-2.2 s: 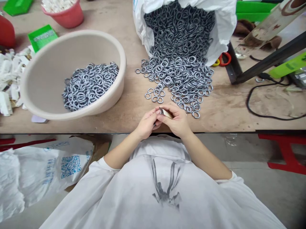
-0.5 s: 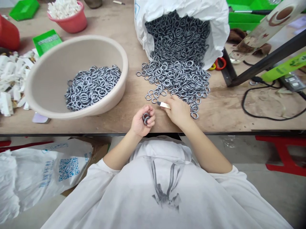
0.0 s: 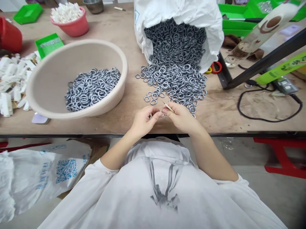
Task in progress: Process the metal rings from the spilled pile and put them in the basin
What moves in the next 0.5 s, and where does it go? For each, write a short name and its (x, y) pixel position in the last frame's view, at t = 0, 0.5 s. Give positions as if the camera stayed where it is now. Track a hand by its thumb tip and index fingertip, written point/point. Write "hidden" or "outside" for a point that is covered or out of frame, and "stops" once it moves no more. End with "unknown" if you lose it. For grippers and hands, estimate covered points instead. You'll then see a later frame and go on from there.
handful of metal rings: (151, 116) (159, 120)

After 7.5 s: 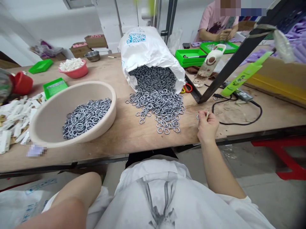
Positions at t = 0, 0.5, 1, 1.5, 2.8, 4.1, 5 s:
small knife with pale handle: (207, 116) (212, 115) (183, 128) (158, 130) (162, 131) (158, 139) (162, 124)
handful of metal rings: hidden hidden hidden (155, 132) (146, 134) (152, 139) (148, 138)
right hand: (200, 111)/(200, 114) (203, 113)/(204, 115) (175, 123)/(172, 124) (153, 133)/(150, 131) (159, 132)/(162, 131) (154, 140)/(163, 146) (157, 125)/(161, 128)

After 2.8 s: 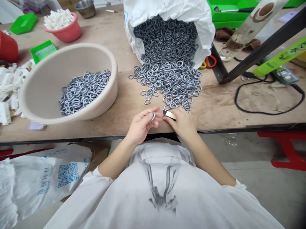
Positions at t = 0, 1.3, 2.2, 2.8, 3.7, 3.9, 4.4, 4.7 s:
small knife with pale handle: (169, 114) (165, 123) (170, 107) (171, 109) (162, 122) (179, 109) (175, 114) (174, 115)
handful of metal rings: (152, 117) (158, 123) (154, 121) (158, 124) (156, 123) (160, 129) (149, 122) (148, 121)
left hand: (156, 113)/(157, 113) (162, 112)/(158, 123) (157, 112)/(156, 121) (160, 111)/(164, 122) (162, 115)/(157, 124) (164, 118)/(158, 128) (153, 110)/(153, 114) (162, 118)/(158, 119)
right hand: (165, 115)/(168, 114) (160, 124)/(169, 131) (165, 108)/(168, 111) (166, 110)/(165, 115) (159, 123)/(166, 129) (174, 109)/(175, 118) (173, 115)/(173, 113) (170, 116)/(170, 119)

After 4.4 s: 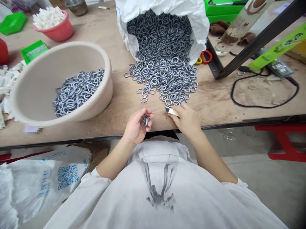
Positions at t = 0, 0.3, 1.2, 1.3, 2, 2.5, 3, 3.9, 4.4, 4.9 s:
small knife with pale handle: (172, 111) (171, 113) (160, 122) (160, 122) (163, 123) (163, 122) (182, 109) (164, 118) (161, 123) (163, 121)
handful of metal rings: (145, 121) (144, 119) (153, 122) (153, 122) (155, 122) (156, 122) (144, 121) (155, 128) (155, 125) (154, 124)
metal ring: hidden (165, 118) (155, 116) (156, 116) (158, 116) (159, 116) hidden hidden hidden hidden
left hand: (148, 108)/(150, 112) (158, 116)/(155, 117) (159, 113)/(155, 123) (159, 113)/(155, 122) (160, 113)/(156, 122) (163, 115)/(156, 125) (147, 113)/(149, 111) (161, 114)/(158, 122) (160, 116)/(154, 123) (160, 117)/(154, 126)
right hand: (170, 113)/(170, 111) (167, 113)/(167, 117) (158, 124)/(164, 129) (157, 125)/(165, 130) (157, 124)/(171, 131) (161, 120)/(172, 127) (178, 110)/(179, 112) (158, 119)/(158, 114) (159, 127)/(164, 131) (160, 122)/(165, 129)

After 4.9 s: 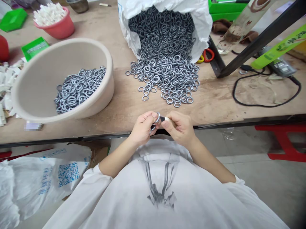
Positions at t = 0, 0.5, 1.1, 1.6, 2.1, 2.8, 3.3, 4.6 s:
small knife with pale handle: (165, 119) (169, 109) (179, 105) (177, 105) (174, 106) (173, 104) (167, 112) (168, 106)
handful of metal rings: (155, 122) (160, 128) (79, 77) hidden hidden hidden hidden hidden
handful of metal rings: hidden hidden hidden hidden hidden hidden (158, 117) (161, 128)
small cluster of metal rings: hidden hidden hidden (146, 88) (145, 85) (146, 96) (139, 96) (139, 96)
left hand: (162, 114)/(156, 123) (164, 117)/(158, 128) (82, 71)/(89, 67) (130, 80)/(125, 79) (147, 79)/(145, 74) (152, 100)/(153, 100) (156, 111)/(160, 125) (162, 123)/(157, 134)
right hand: (162, 120)/(167, 127) (166, 113)/(167, 119) (171, 103)/(175, 111) (170, 103)/(175, 111) (168, 108)/(174, 115) (163, 104)/(165, 104) (158, 115)/(156, 117) (166, 110)/(170, 119)

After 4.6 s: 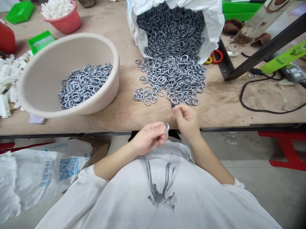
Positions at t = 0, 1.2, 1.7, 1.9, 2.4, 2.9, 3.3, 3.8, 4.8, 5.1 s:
small knife with pale handle: (174, 107) (164, 110) (156, 121) (156, 121) (169, 100) (167, 96) (165, 108) (166, 111) (155, 99) (160, 102)
handful of metal rings: (165, 129) (154, 118) (152, 118) (152, 117) (154, 120) (141, 120) (147, 118) (155, 115) (142, 124) (146, 122)
metal ring: hidden hidden hidden hidden hidden hidden (162, 118) (156, 114) hidden hidden
left hand: (168, 124)/(161, 134) (156, 111)/(152, 122) (156, 110)/(152, 121) (155, 110)/(150, 121) (158, 117)/(155, 127) (146, 110)/(149, 114) (164, 115)/(161, 122) (158, 112)/(154, 122) (146, 117)/(150, 116) (152, 113)/(151, 115)
right hand: (171, 110)/(174, 120) (156, 116)/(156, 115) (153, 123)/(160, 126) (151, 123)/(160, 127) (165, 99)/(167, 102) (167, 100)/(165, 100) (162, 111)/(163, 116) (162, 115)/(162, 117) (155, 102)/(156, 98) (161, 105)/(160, 99)

